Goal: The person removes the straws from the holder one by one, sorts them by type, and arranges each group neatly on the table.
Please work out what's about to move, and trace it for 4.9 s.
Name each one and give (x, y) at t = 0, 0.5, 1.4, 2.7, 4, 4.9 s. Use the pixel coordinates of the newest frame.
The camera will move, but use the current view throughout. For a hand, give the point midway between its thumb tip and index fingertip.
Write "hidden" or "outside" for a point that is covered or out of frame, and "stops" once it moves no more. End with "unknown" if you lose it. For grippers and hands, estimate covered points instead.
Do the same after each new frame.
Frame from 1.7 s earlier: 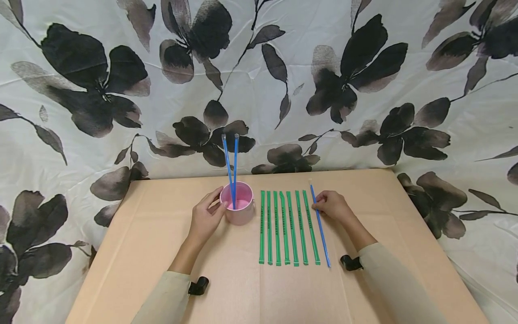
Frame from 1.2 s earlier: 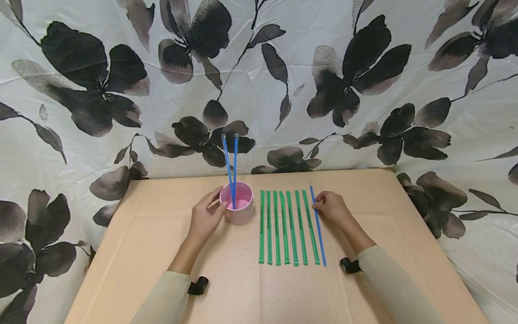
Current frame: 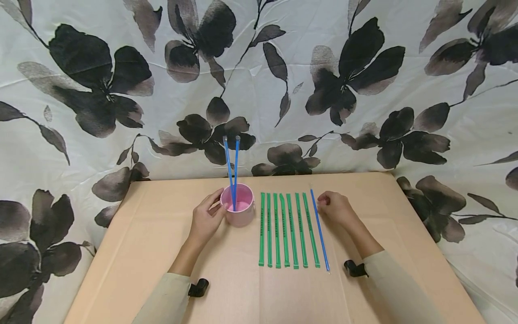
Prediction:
blue straw: (236, 174) (236, 174) (236, 174) (242, 169) (305, 149) (330, 190)
left hand: (223, 198) (224, 198) (223, 197) (223, 196) (228, 188) (228, 188)
right hand: (318, 203) (295, 189) (246, 167) (238, 159) (308, 137) (326, 170)

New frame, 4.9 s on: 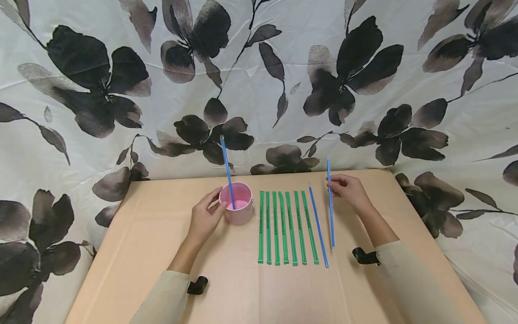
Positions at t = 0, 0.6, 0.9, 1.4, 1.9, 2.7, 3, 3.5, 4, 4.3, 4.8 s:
blue straw: (331, 203) (327, 221) (326, 221) (325, 219) (324, 225) (319, 201) stops
right hand: (327, 182) (322, 199) (320, 202) (320, 201) (321, 205) (324, 209) (320, 204) (288, 188) (252, 171) (236, 167) (224, 164)

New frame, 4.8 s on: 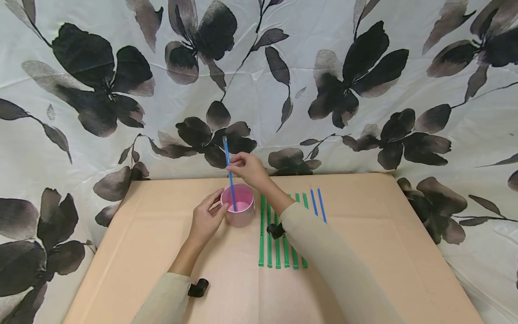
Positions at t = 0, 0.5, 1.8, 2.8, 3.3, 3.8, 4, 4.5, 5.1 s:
blue straw: (230, 174) (228, 174) (274, 152) (329, 183) (341, 200) (340, 216) (337, 218) (334, 213) (333, 215)
right hand: (226, 166) (222, 167) (274, 133) (331, 163) (340, 177) (334, 194) (330, 195) stops

